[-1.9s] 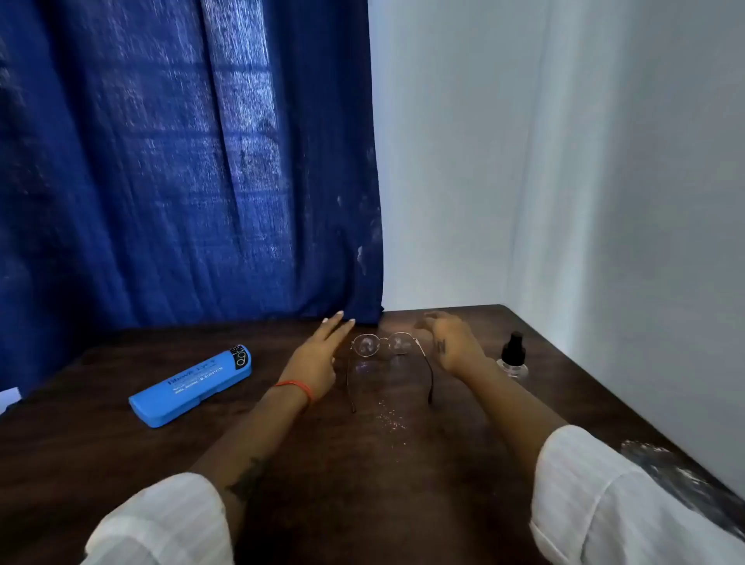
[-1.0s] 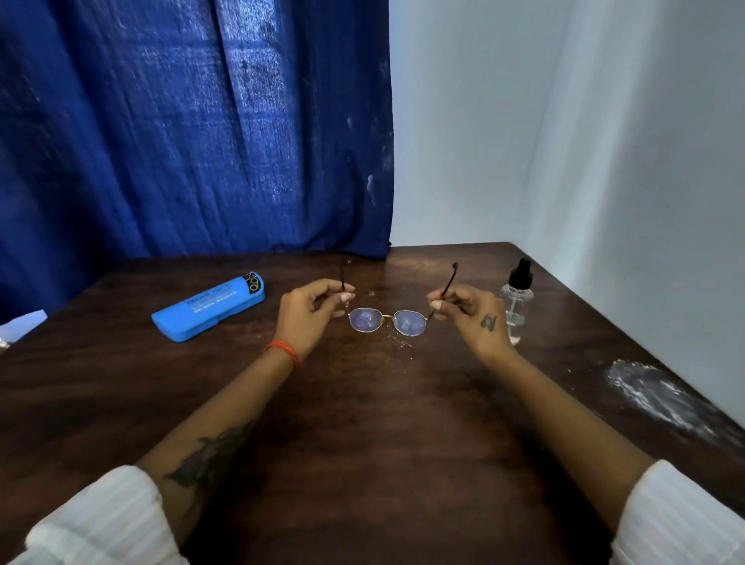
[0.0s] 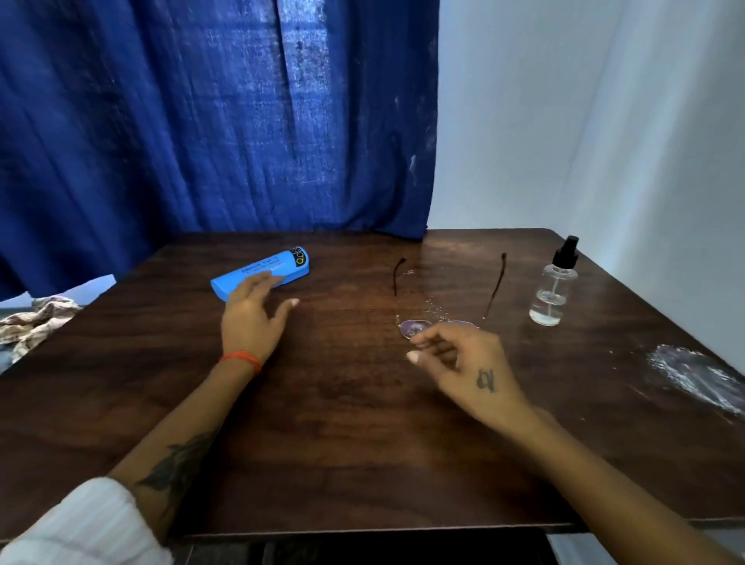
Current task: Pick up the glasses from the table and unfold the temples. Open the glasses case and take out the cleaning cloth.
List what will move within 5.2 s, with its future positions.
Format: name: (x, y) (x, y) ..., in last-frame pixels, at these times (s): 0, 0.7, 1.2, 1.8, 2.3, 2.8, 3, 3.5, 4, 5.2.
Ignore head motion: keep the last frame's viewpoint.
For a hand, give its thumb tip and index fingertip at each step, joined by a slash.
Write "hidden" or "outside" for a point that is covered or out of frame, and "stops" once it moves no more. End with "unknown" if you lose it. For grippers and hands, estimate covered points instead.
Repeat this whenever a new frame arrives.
blue glasses case: (262, 273) (266, 285) (268, 322) stops
yellow cleaning cloth: hidden hidden hidden (262, 328) (258, 332) (363, 357) (389, 379) (434, 404) (410, 408) (370, 412)
left hand: (295, 299)/(279, 276) (261, 305)/(240, 274) (256, 351)/(238, 309) (258, 357)/(210, 277) (258, 353)/(203, 276) (239, 346)/(211, 283) (317, 349)/(316, 314) (364, 386)/(363, 381) (403, 412)/(402, 406) (360, 390)/(369, 354)
right hand: (410, 355)/(412, 345) (279, 298)/(263, 258) (289, 331)/(279, 308) (265, 286)/(261, 274) (293, 310)/(285, 315) (357, 326)/(351, 326) (373, 356)/(368, 356) (426, 395)/(421, 390) (446, 375)/(444, 368) (378, 391)/(375, 365)

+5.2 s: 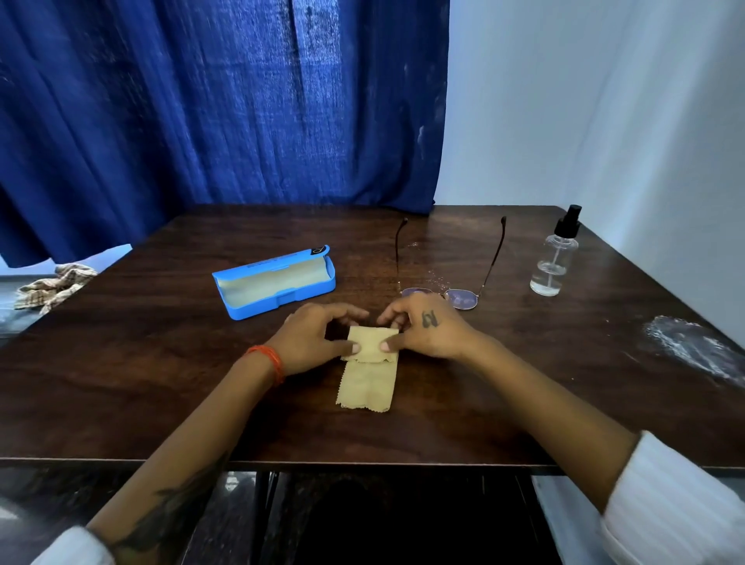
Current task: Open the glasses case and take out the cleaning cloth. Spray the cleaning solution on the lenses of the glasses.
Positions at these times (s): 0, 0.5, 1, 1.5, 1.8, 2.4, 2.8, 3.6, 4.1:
round wire-frame glasses: (442, 294) (442, 294) (442, 294) (442, 294) (442, 294) (445, 292) (451, 249) (460, 232) (457, 234)
yellow cleaning cloth: (369, 368) (386, 357) (399, 346) (442, 351) (447, 354) stops
clear spray bottle with black nozzle: (556, 253) (556, 253) (556, 253) (556, 253) (556, 253) (556, 253) (531, 276) (468, 285) (499, 280)
left hand: (360, 347)/(370, 315) (356, 351)/(377, 349) (384, 343)/(391, 331) (402, 343)/(425, 344) (410, 302)/(385, 234) (407, 291)/(408, 275) (417, 250)/(413, 235) (422, 239)/(420, 223) (420, 238)/(416, 223)
right hand: (377, 348)/(375, 325) (424, 355)/(398, 357) (417, 339)/(406, 332) (496, 358)/(457, 358) (537, 277)/(531, 243) (542, 236)/(591, 197) (528, 246)/(554, 203) (452, 280)/(454, 230) (477, 269)/(498, 219)

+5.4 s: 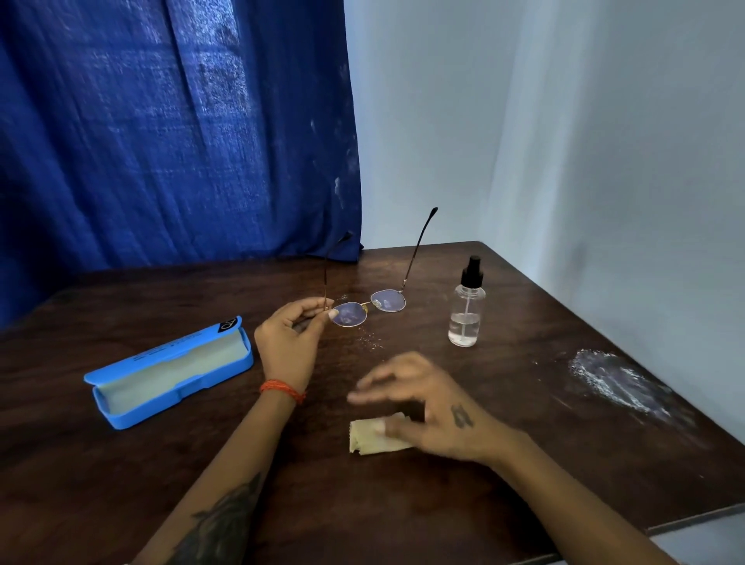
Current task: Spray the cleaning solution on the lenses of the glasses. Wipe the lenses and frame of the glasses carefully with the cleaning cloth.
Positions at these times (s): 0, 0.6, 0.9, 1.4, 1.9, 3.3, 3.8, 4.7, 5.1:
round wire-frame glasses: (368, 304) (357, 330) (365, 338) (366, 332) (364, 334) (363, 341) (358, 338) (346, 343) (348, 325)
yellow cleaning cloth: (377, 435) (367, 315) (351, 341) (348, 338) (351, 333) (347, 342) (341, 333) (347, 346) (390, 314)
left hand: (331, 309)/(326, 294) (333, 328)/(328, 313) (333, 335)/(332, 323) (332, 335)/(336, 319) (329, 334)/(332, 319) (324, 327)/(322, 313) (325, 326)/(323, 312) (315, 320)/(312, 307) (303, 316)/(299, 301)
right hand: (368, 421)/(349, 390) (375, 318)/(364, 306) (347, 355)/(336, 337) (345, 352)/(335, 340) (342, 351)/(333, 335) (337, 352)/(327, 336) (334, 346)/(329, 331) (350, 356)/(331, 335) (390, 320)/(383, 299)

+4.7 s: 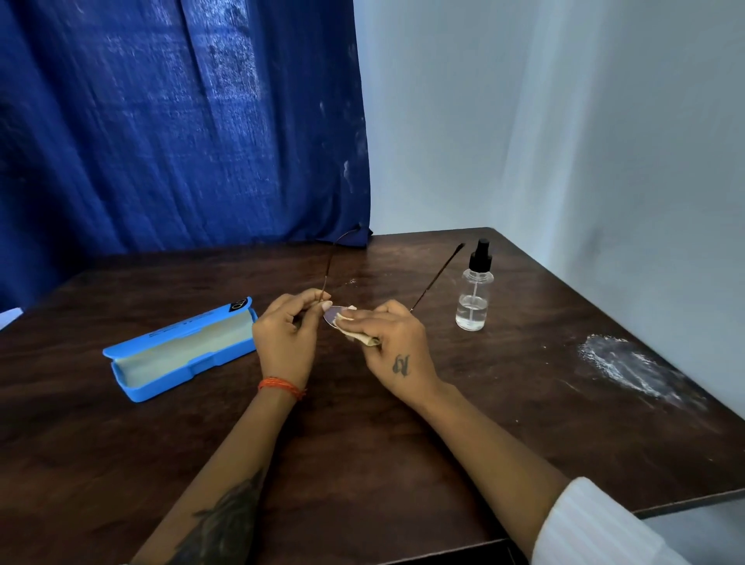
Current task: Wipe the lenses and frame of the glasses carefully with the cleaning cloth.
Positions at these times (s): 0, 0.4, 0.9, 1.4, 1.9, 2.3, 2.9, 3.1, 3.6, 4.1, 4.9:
round wire-frame glasses: (353, 322) (355, 305) (360, 305) (346, 312) (337, 310) (340, 310) (338, 312) (336, 313) (333, 314) (333, 312) (333, 300)
yellow cleaning cloth: (354, 326) (398, 295) (384, 297) (373, 315) (356, 315) (360, 315) (354, 312) (354, 324) (351, 327) (350, 320) (386, 302)
left hand: (323, 301)/(320, 288) (312, 296)/(307, 282) (326, 288)/(310, 274) (348, 312)/(344, 304) (339, 308)/(336, 300) (339, 307)/(341, 296) (336, 310)/(345, 299) (337, 310)/(335, 297) (334, 308)/(340, 297) (335, 308)/(337, 297) (334, 304)/(331, 304)
right hand: (357, 336)/(339, 315) (398, 301)/(390, 280) (392, 307)/(375, 299) (362, 327)/(364, 310) (373, 326)/(358, 314) (368, 323)/(358, 300) (357, 320)/(353, 300) (358, 338)/(353, 316) (349, 330)/(350, 310) (347, 327)/(350, 305) (384, 306)/(389, 279)

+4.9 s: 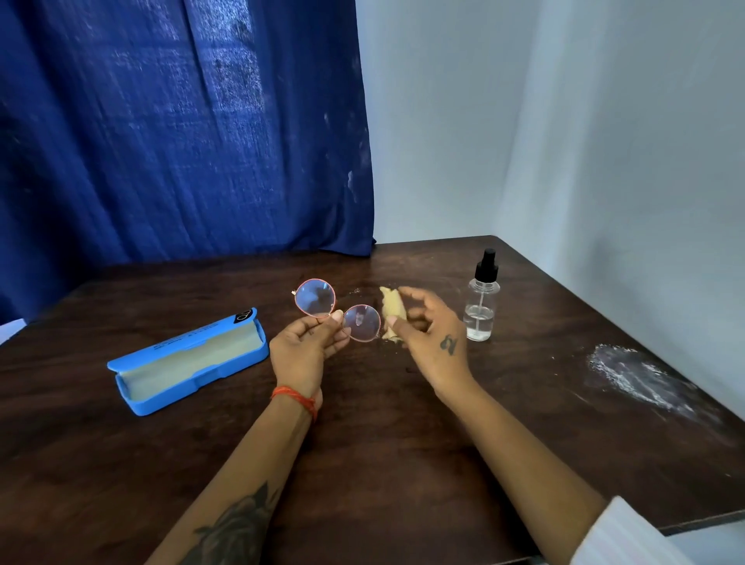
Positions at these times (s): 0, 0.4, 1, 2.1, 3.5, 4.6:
round wire-frame glasses: (339, 311) (335, 315) (336, 315) (335, 312) (326, 328) (353, 326)
yellow cleaning cloth: (392, 312) (356, 324) (352, 329) (350, 312) (313, 309) (344, 290)
left hand: (340, 314)/(336, 315) (337, 320)/(335, 319) (339, 318)/(335, 317) (337, 318)/(336, 311) (340, 343)/(347, 330) (358, 333)/(357, 327)
right hand: (390, 317)/(395, 289) (368, 341)/(351, 329) (376, 345)/(352, 334) (370, 332)/(352, 313) (336, 322)/(314, 311) (365, 311)/(349, 290)

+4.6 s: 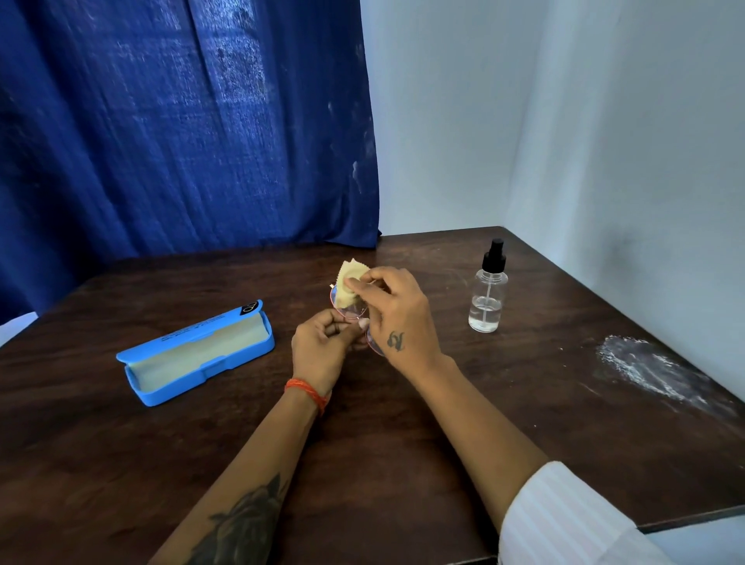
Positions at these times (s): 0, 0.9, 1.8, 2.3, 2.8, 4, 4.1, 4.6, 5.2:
yellow cleaning cloth: (349, 282) (332, 293) (343, 308) (339, 294) (361, 309) (341, 284) (353, 275) (409, 285) (388, 329)
left hand: (364, 324)/(363, 319) (353, 327)/(358, 312) (363, 321)/(359, 306) (359, 324)/(364, 310) (359, 324)/(359, 318) (359, 323)/(362, 312) (364, 322)/(364, 315) (362, 315)/(359, 313) (350, 310)/(349, 308)
right hand: (371, 303)/(355, 281) (354, 309)/(334, 294) (372, 316)/(345, 310) (355, 303)/(337, 293) (370, 321)/(360, 307) (359, 305)/(341, 288) (371, 301)/(355, 276) (414, 296)/(412, 267) (410, 332)/(390, 324)

